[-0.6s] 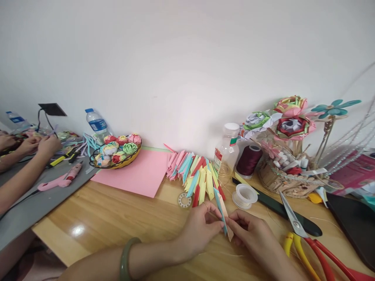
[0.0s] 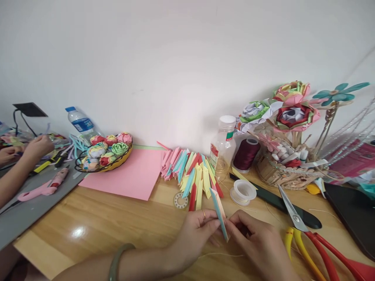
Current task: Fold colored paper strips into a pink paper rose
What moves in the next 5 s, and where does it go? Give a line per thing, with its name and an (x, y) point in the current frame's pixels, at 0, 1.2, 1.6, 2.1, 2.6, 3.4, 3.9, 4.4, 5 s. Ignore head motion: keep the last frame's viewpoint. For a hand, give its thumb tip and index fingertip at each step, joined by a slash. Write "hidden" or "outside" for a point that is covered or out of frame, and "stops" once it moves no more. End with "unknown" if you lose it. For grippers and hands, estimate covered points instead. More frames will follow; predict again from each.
blue folded paper strip bundle: (219, 215) (218, 215) (226, 229) (221, 224) (221, 225) (228, 221) (231, 222) (227, 221) (224, 221)
peach folded paper strip: (221, 209) (221, 218) (228, 228) (222, 223) (221, 226) (228, 220) (232, 223) (228, 220) (224, 220)
red folded paper strip: (193, 197) (193, 197) (193, 197) (193, 197) (193, 197) (202, 204) (196, 196) (182, 206) (182, 206)
pile of yellow and multicolored folded paper strips: (200, 178) (200, 178) (200, 178) (200, 178) (200, 178) (201, 182) (199, 181) (192, 184) (187, 179)
left hand: (223, 220)/(231, 226) (227, 222)/(230, 229) (235, 241)/(236, 249) (226, 233)/(230, 238) (223, 240)/(232, 245) (230, 246)/(235, 248) (232, 247)/(239, 248) (231, 244)/(233, 245) (226, 239)/(231, 248)
right hand: (224, 219)/(229, 236) (252, 179)/(251, 183) (232, 196)/(229, 195) (219, 201)/(217, 201) (180, 193)/(173, 180) (201, 174)/(199, 166) (203, 168)/(201, 164) (187, 165)/(187, 162) (183, 163)/(181, 157)

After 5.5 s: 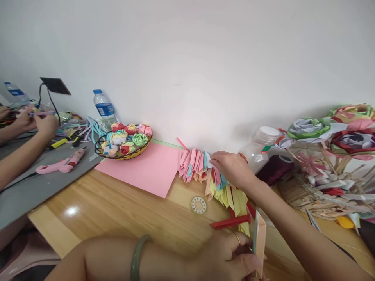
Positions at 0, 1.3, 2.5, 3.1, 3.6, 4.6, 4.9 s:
blue folded paper strip bundle: (255, 242) (239, 229) (249, 232) (250, 231) (236, 216) (234, 205) (231, 203)
peach folded paper strip: (261, 243) (245, 229) (257, 231) (227, 235) stops
blue folded paper strip: hidden (243, 185) (243, 185) (243, 185) (244, 185) (238, 202) (235, 201)
left hand: (269, 259)/(260, 264) (246, 226)/(249, 236) (258, 242)/(251, 247) (252, 244)/(251, 247) (244, 223)/(243, 229) (238, 211)/(239, 221) (242, 216)/(245, 221)
right hand: (211, 162)/(211, 164) (241, 214)/(231, 193) unknown

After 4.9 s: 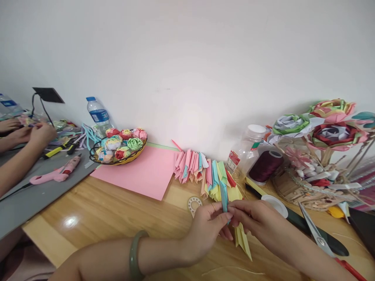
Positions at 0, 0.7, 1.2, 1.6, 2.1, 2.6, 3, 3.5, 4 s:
blue folded paper strip bundle: (224, 201) (211, 192) (207, 192) (208, 192) (217, 196) (216, 200) (217, 199) (224, 218) (213, 182)
blue folded paper strip: (209, 172) (212, 169) (217, 170) (221, 171) (226, 172) (219, 198) (219, 198) (227, 219) hidden
left hand: (234, 212)/(239, 217) (219, 198)/(221, 202) (213, 197)/(217, 203) (214, 197)/(218, 204) (224, 202)/(228, 203) (224, 203)/(227, 206) (221, 201)/(223, 202) (222, 208)/(235, 218) (221, 186)/(218, 188)
right hand: (231, 207)/(233, 229) (218, 176)/(213, 171) (223, 169)/(220, 172) (223, 167)/(219, 170) (239, 183)/(239, 188) (230, 212)/(224, 208) (225, 215)/(222, 216) (223, 228)/(225, 244) (247, 215)/(238, 192)

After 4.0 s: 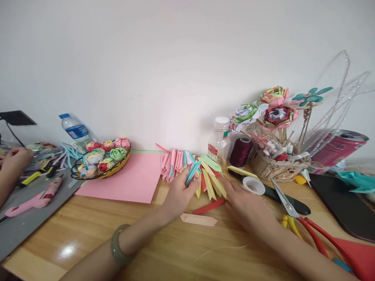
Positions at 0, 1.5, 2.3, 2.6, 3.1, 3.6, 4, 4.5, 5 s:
blue folded paper strip bundle: (192, 174) (196, 191) (171, 158) (197, 181) (203, 177) (209, 198) (211, 202) (215, 202) (216, 202)
pile of yellow and multicolored folded paper strips: (210, 178) (199, 169) (195, 172) (205, 187) (204, 177) stops
left hand: (198, 176)/(198, 179) (187, 189)/(195, 186) (175, 161)/(179, 157) (193, 181)/(201, 174) (211, 182)/(212, 185) (216, 195)/(216, 203) (217, 197)/(219, 205) (220, 205)/(226, 214) (219, 207)/(224, 211)
right hand: (228, 197)/(220, 180) (201, 154)/(193, 151) (206, 165)/(198, 160) (215, 186)/(206, 176) (206, 205)/(207, 167) (208, 218)/(212, 182) (209, 219)/(215, 182) (212, 219)/(217, 184) (212, 218)/(217, 184)

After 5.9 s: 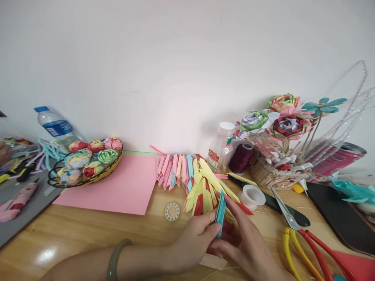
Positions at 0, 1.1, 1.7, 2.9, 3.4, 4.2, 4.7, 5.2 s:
blue folded paper strip bundle: (220, 215) (222, 221) (204, 202) (206, 201) (229, 226) (226, 222) (220, 231) (218, 222)
white folded paper strip: hidden hidden (187, 160) (189, 166) (199, 184) (220, 220) (223, 219) (217, 213)
left hand: (223, 225)/(236, 224) (225, 229)/(223, 241) (206, 207)/(211, 215) (207, 205)/(214, 211) (223, 238)/(208, 196) (225, 230)/(226, 228) (219, 222)/(227, 242) (218, 219)/(224, 232)
right hand: (219, 235)/(222, 195) (220, 194)/(218, 186) (192, 167)/(190, 162) (198, 162)/(198, 165) unknown

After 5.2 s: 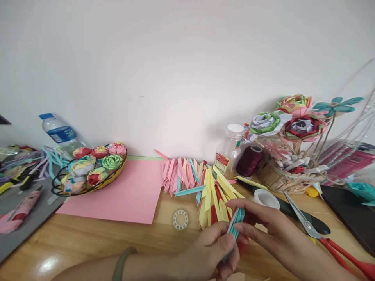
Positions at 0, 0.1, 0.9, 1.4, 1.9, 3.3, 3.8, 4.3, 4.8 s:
blue folded paper strip bundle: (233, 233) (233, 232) (223, 221) (226, 229) (224, 222) (220, 206) (224, 203) (227, 206) (230, 208)
white folded paper strip: (231, 223) (230, 222) hidden hidden hidden (247, 215) (232, 214) (233, 214) (236, 206)
left hand: (234, 231)/(240, 244) (235, 232)/(239, 245) (226, 216)/(230, 230) (229, 223)/(232, 239) (235, 229)/(236, 238) (221, 210)/(226, 220) (223, 216)/(233, 206) (223, 217)/(232, 201) (227, 222)/(232, 206)
right hand: (234, 221)/(224, 204) (236, 221)/(223, 203) (224, 249)/(218, 195) (225, 243)/(215, 195) (228, 242)/(219, 194) (246, 204)/(247, 211) (230, 207)/(239, 218) (231, 204)/(238, 217) (230, 205)/(238, 212)

